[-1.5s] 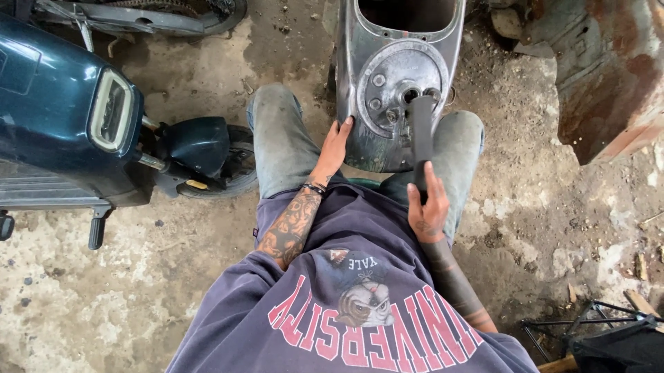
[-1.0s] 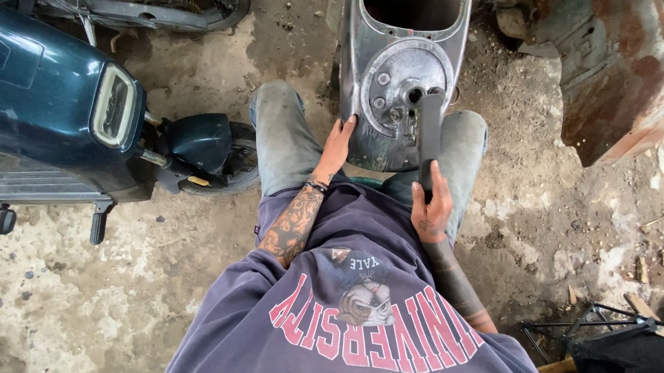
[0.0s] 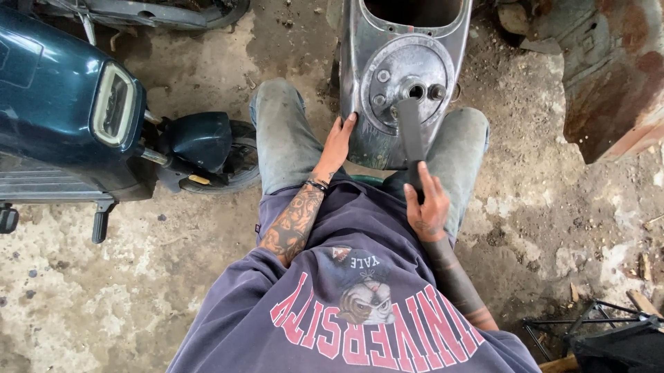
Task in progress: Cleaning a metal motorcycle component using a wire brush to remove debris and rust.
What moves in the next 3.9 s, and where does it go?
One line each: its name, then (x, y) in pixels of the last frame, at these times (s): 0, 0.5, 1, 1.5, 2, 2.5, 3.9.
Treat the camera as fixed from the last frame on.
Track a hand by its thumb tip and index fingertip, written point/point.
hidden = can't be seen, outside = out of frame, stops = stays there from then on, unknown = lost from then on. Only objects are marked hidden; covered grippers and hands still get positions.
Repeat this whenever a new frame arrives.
black-handled wire brush: (412, 143) (411, 145) (410, 145) (433, 138) (432, 133) (443, 139) (451, 135)
right hand: (406, 186)/(420, 164) (407, 186)/(422, 163) (405, 187)/(420, 164) (422, 179)/(441, 157) (444, 166)/(448, 156) (452, 147)/(468, 142) (457, 136)/(485, 139)

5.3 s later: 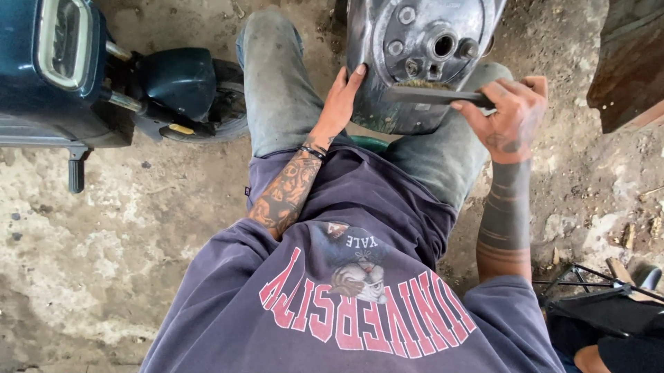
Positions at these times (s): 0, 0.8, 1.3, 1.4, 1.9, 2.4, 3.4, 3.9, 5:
black-handled wire brush: (446, 96) (447, 98) (505, 112) (502, 114) (447, 99) (504, 105) (482, 102) (458, 99) (472, 103)
right hand: (452, 105)/(482, 108) (452, 110)/(486, 110) (523, 122)/(538, 132) (513, 121)/(535, 131) (460, 109)/(485, 103) (521, 116)/(533, 122) (498, 102)/(513, 110) (469, 110)/(494, 114) (479, 109)/(500, 106)

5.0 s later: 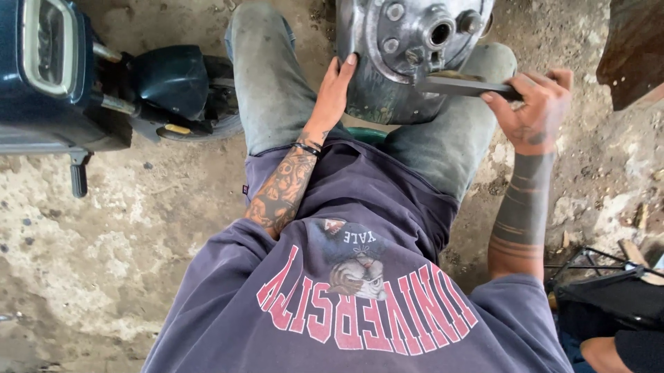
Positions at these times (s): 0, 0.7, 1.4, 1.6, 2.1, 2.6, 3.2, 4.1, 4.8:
black-handled wire brush: (471, 88) (451, 90) (484, 93) (459, 83) (523, 81) (465, 81) (493, 88) (519, 83) (514, 76)
left hand: (351, 58)/(335, 56) (353, 57)/(335, 55) (352, 57)/(336, 54) (355, 56)/(337, 54) (350, 57)/(334, 56) (348, 57)/(345, 58) (349, 56)/(356, 55) (345, 57)/(338, 55) (345, 60)/(333, 57)
right hand: (479, 95)/(501, 90) (462, 100)/(490, 93) (494, 97)/(517, 99) (466, 93)/(498, 86) (533, 86)/(562, 108) (466, 84)/(495, 80) (502, 101)/(523, 96) (534, 89)/(551, 102) (526, 82)/(549, 93)

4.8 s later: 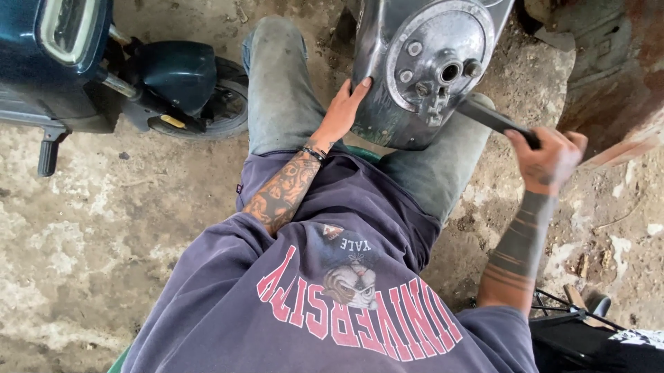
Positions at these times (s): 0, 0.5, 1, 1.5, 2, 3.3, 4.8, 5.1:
black-handled wire brush: (498, 122) (456, 123) (493, 121) (453, 121) (490, 120) (474, 121) (453, 162) (456, 105)
right hand: (508, 129)/(525, 140) (462, 131)/(484, 127) (501, 127)/(521, 133) (463, 128)/(483, 119) (498, 128)/(517, 126) (454, 157)/(461, 162) (450, 184)/(471, 184) (452, 136)/(470, 140)

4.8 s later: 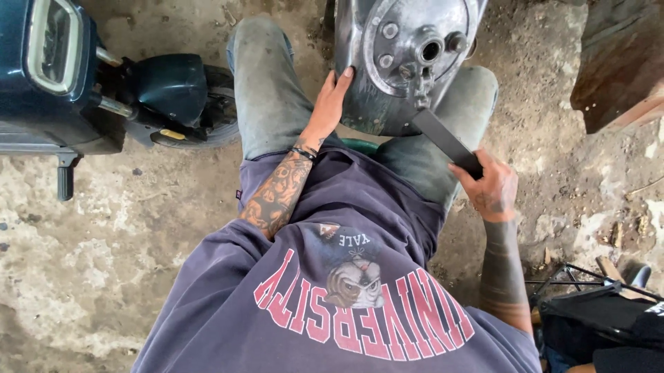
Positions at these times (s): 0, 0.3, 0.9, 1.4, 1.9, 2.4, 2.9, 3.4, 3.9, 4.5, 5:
black-handled wire brush: (448, 144) (442, 84) (451, 133) (448, 47) (439, 124) (434, 101) (444, 78) (435, 134) (451, 37) (439, 132) (464, 32)
right hand: (448, 168)/(470, 165) (441, 118)/(462, 119) (444, 161)/(465, 167) (434, 91)/(453, 74) (433, 154)/(449, 157) (428, 132)/(456, 122) (437, 118)/(454, 118) (433, 160)/(452, 147) (437, 82)/(459, 68) (436, 157)/(457, 144) (450, 66)/(468, 68)

